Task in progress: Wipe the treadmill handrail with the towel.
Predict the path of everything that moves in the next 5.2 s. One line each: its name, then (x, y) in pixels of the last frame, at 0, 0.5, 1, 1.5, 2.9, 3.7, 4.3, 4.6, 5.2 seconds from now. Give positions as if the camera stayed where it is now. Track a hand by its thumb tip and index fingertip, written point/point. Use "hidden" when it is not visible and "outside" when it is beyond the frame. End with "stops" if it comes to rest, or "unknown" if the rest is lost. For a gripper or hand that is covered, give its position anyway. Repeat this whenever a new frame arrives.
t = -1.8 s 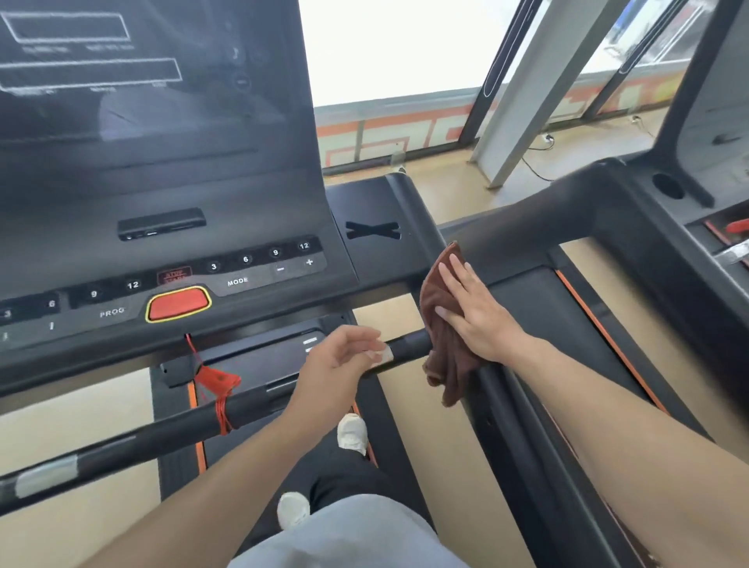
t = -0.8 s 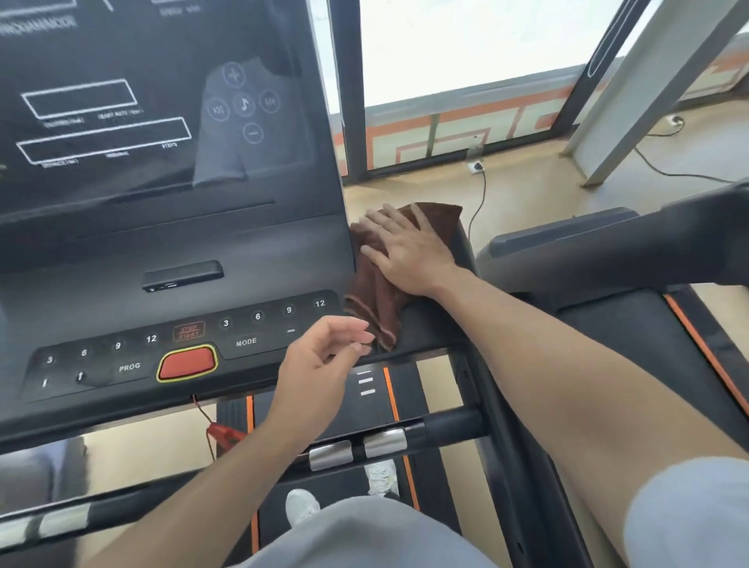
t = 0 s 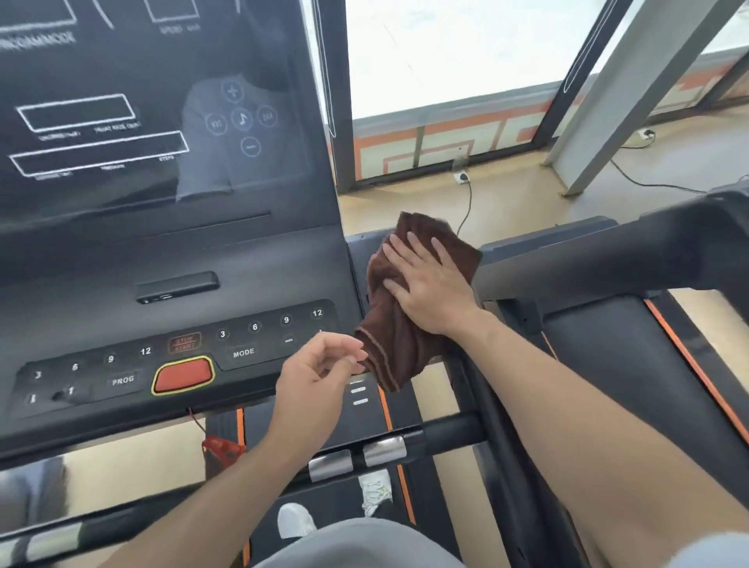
brown towel: (410, 299) (393, 323) (458, 365) (433, 313) outside outside outside outside (285, 547)
left hand: (345, 363)/(361, 354) (331, 373)/(345, 362) (379, 365)/(395, 355) (348, 372)/(362, 364) outside outside outside outside (206, 480)/(194, 462)
right hand: (388, 276)/(387, 242) (376, 317)/(356, 283) (490, 336)/(490, 311) (438, 280)/(450, 250) outside outside outside outside (298, 459)/(305, 433)

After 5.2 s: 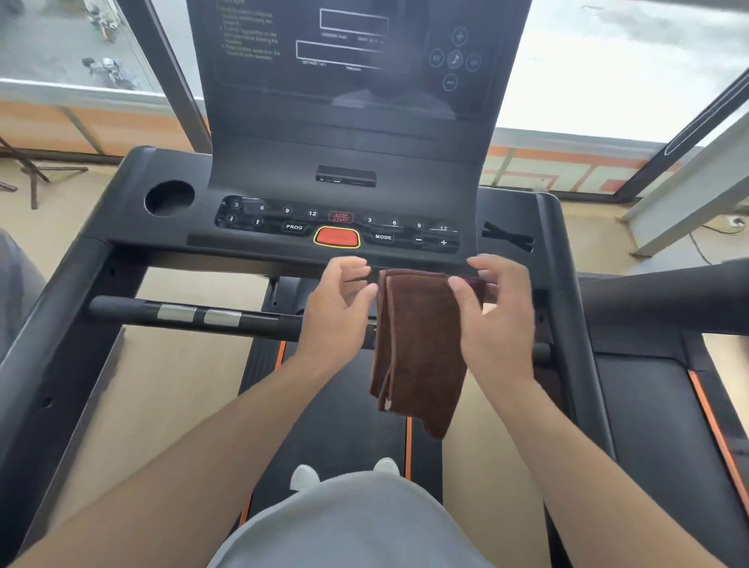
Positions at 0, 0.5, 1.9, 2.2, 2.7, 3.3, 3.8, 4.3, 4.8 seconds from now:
brown towel: (421, 343) (399, 363) (340, 437) (293, 442) (235, 334) (248, 337) (146, 328) (255, 337) (260, 336)
left hand: (372, 288)/(369, 272) (343, 380)/(337, 316) (343, 410)/(349, 409) (282, 427)/(296, 410) (198, 340)/(207, 328) (141, 344)/(143, 336) (112, 378)/(112, 371) (222, 343)/(221, 338) (216, 352)/(214, 346)
right hand: (456, 281)/(467, 264) (350, 359)/(362, 322) (361, 416)/(355, 367) (303, 422)/(294, 415) (258, 297)/(245, 290) (228, 347)/(225, 313) (82, 294)/(125, 314) (223, 339)/(235, 339) (291, 351)/(244, 307)

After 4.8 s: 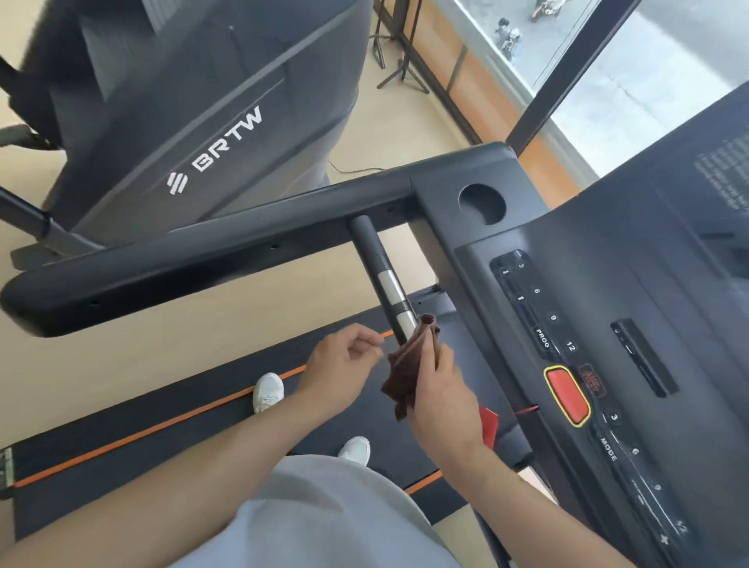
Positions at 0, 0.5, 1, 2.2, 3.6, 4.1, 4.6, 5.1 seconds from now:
brown towel: (411, 365) (374, 277) (359, 256) (417, 385) (92, 268) (138, 273) (294, 219) (376, 200)
left hand: (380, 349)/(385, 345) (336, 304)/(342, 300) (290, 296)/(295, 293) (371, 417)/(374, 411) (19, 290)/(13, 270) (47, 251)/(68, 281) (291, 227)/(251, 211) (374, 220)/(347, 191)
right hand: (414, 404)/(429, 335) (369, 301)/(381, 244) (371, 213)/(367, 222) (426, 397)/(437, 365) (65, 292)/(85, 246) (79, 282)/(111, 269) (277, 240)/(283, 200) (369, 207)/(383, 163)

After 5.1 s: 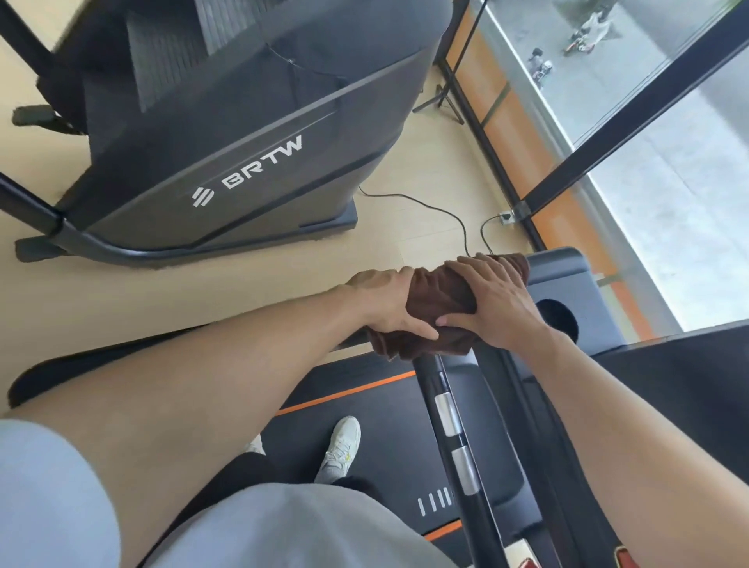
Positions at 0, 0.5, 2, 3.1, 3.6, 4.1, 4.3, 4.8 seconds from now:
brown towel: (439, 307) (294, 331) (395, 303) (551, 327) (537, 304) (523, 318) stops
left hand: (440, 338)/(405, 285) (260, 365)/(262, 318) (389, 343)/(352, 298) (576, 305)/(587, 267) (554, 276)/(553, 242) (504, 303)/(498, 257) (505, 295)/(506, 256) (511, 292)/(509, 254)
right hand: (432, 316)/(449, 261) (285, 366)/(295, 309) (400, 315)/(420, 290) (617, 348)/(649, 315) (536, 298)/(578, 270) (518, 331)/(543, 325) (515, 321)/(529, 316) (515, 327)/(534, 320)

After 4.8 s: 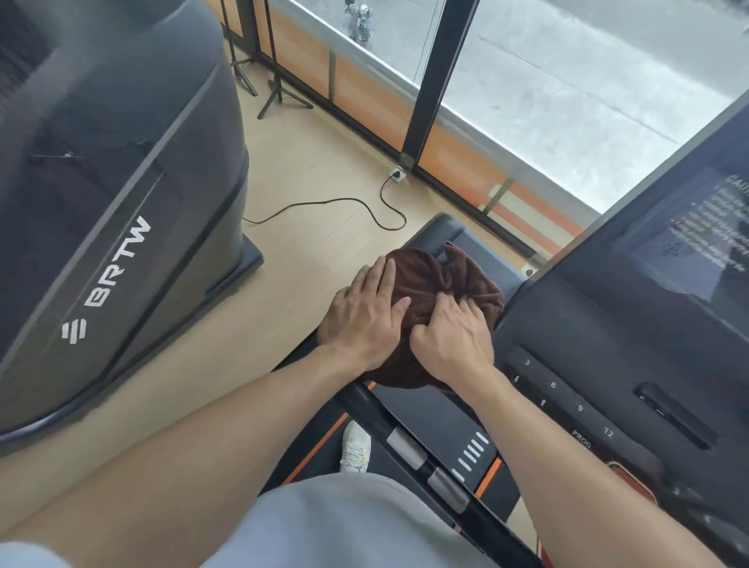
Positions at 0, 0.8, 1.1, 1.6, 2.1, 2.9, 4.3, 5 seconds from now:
brown towel: (427, 307) (431, 271) (427, 264) (412, 280) (427, 359) (465, 353) (339, 432) (473, 521)
left hand: (405, 297)/(386, 258) (419, 226)/(408, 238) (416, 212)/(403, 233) (389, 243)/(383, 257) (432, 360)/(444, 321) (481, 342)/(502, 308) (281, 550)/(277, 493) outside/(426, 561)
right hand: (427, 326)/(442, 303) (437, 239)/(449, 211) (438, 209)/(438, 219) (411, 237)/(406, 224) (435, 391)/(426, 346) (482, 373)/(484, 336) (319, 422)/(365, 399) outside/(492, 520)

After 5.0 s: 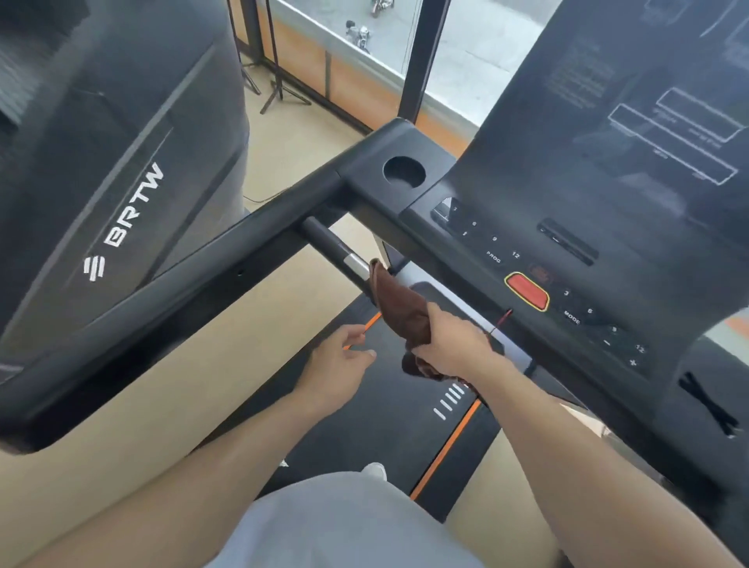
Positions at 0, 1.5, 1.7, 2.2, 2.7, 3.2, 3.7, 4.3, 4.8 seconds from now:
brown towel: (410, 319) (566, 458) (613, 510) (511, 467) (284, 495) outside outside (46, 390) (102, 371)
left hand: (373, 348)/(368, 328) (486, 412)/(491, 357) (496, 414)/(494, 361) (511, 429)/(523, 445) (269, 481)/(274, 475) outside outside (33, 389)/(47, 362) (124, 319)/(136, 284)
right hand: (415, 349)/(426, 322) (562, 476)/(579, 451) (615, 522)/(635, 497) (489, 526)/(493, 472) (296, 491)/(305, 459) outside outside (76, 374)/(101, 384) (131, 320)/(163, 317)

